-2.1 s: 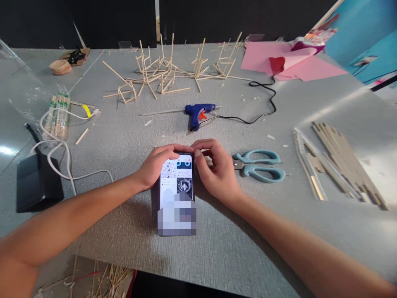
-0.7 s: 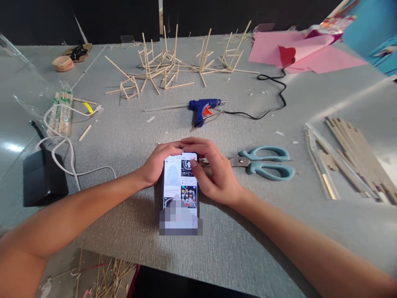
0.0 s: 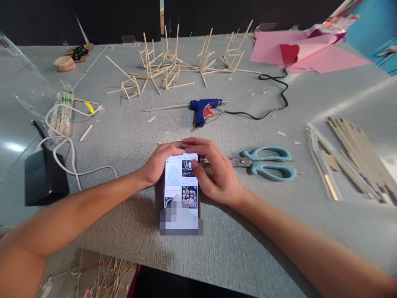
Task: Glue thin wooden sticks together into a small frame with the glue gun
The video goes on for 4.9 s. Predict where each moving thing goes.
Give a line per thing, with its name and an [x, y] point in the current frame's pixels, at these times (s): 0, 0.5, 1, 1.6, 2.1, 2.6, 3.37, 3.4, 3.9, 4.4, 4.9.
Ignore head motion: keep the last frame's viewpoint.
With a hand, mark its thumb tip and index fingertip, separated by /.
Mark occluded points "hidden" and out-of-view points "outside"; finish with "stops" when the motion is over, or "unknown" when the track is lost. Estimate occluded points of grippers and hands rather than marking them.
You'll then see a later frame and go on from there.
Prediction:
right hand: [193, 164]/[184, 154] [186, 179]/[184, 153] [190, 169]/[184, 153] [190, 170]/[184, 153] [189, 176]/[184, 153] [190, 178]/[184, 153] [192, 176]/[184, 151] [192, 176]/[184, 151] [196, 173]/[185, 151] [191, 179]/[184, 151] [195, 164]/[186, 149]

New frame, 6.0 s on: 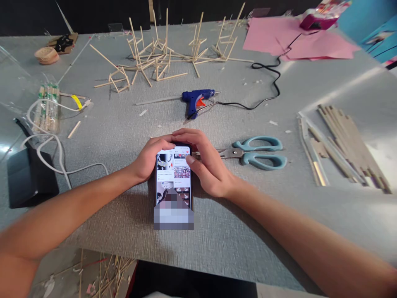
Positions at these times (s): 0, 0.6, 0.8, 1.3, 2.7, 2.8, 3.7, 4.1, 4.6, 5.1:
right hand: [187, 160]/[175, 142] [174, 176]/[172, 143] [185, 157]/[175, 141] [187, 160]/[174, 142] [178, 171]/[172, 143] [183, 161]/[174, 143] [185, 159]/[173, 143] [186, 157]/[172, 143] [177, 174]/[172, 144] [181, 170]/[172, 143]

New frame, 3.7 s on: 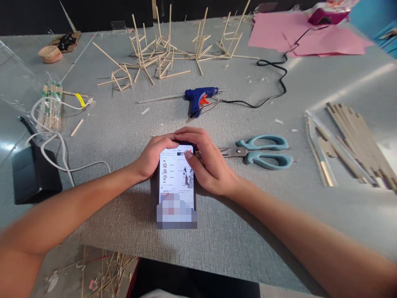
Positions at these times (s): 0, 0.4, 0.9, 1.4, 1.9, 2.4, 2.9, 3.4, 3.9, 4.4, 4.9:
right hand: [187, 157]/[176, 141] [188, 156]/[175, 141] [180, 173]/[175, 142] [183, 168]/[175, 141] [183, 167]/[175, 141] [191, 158]/[175, 141] [200, 158]/[177, 141] [184, 174]/[175, 141] [191, 151]/[180, 138] [192, 153]/[179, 139] [190, 156]/[178, 140]

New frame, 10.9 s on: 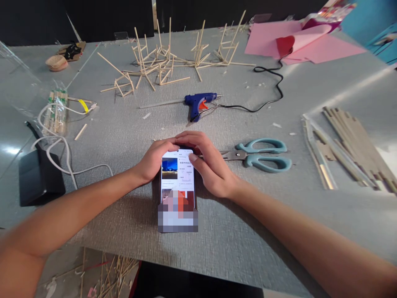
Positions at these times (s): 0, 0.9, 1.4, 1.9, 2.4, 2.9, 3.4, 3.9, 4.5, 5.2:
right hand: [191, 158]/[176, 144] [175, 176]/[174, 144] [172, 192]/[173, 145] [171, 195]/[173, 145] [183, 169]/[174, 145] [190, 176]/[175, 146] [189, 175]/[174, 146] [188, 176]/[175, 146] [187, 175]/[175, 145] [193, 170]/[175, 145]

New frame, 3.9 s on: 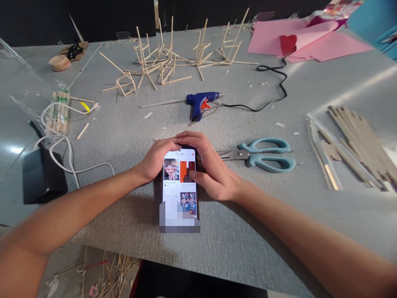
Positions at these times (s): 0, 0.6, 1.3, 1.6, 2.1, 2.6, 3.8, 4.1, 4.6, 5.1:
black smartphone with lit screen: [180, 188] [179, 189] [180, 189] [180, 189] [180, 188] [179, 189] [174, 185] [172, 183] [173, 181] [175, 187]
left hand: [181, 146]/[181, 152] [181, 147]/[182, 152] [181, 147]/[184, 152] [181, 147]/[183, 152] [181, 147]/[182, 153] [181, 147]/[183, 152] [174, 141]/[188, 144] [173, 141]/[187, 140] [174, 142]/[188, 140] [177, 147]/[191, 147]
right hand: [190, 176]/[177, 145] [189, 174]/[177, 144] [195, 169]/[177, 144] [194, 170]/[177, 145] [198, 177]/[178, 147] [197, 171]/[178, 145] [206, 151]/[185, 138] [207, 146]/[190, 135] [213, 175]/[208, 172] [192, 173]/[201, 184]

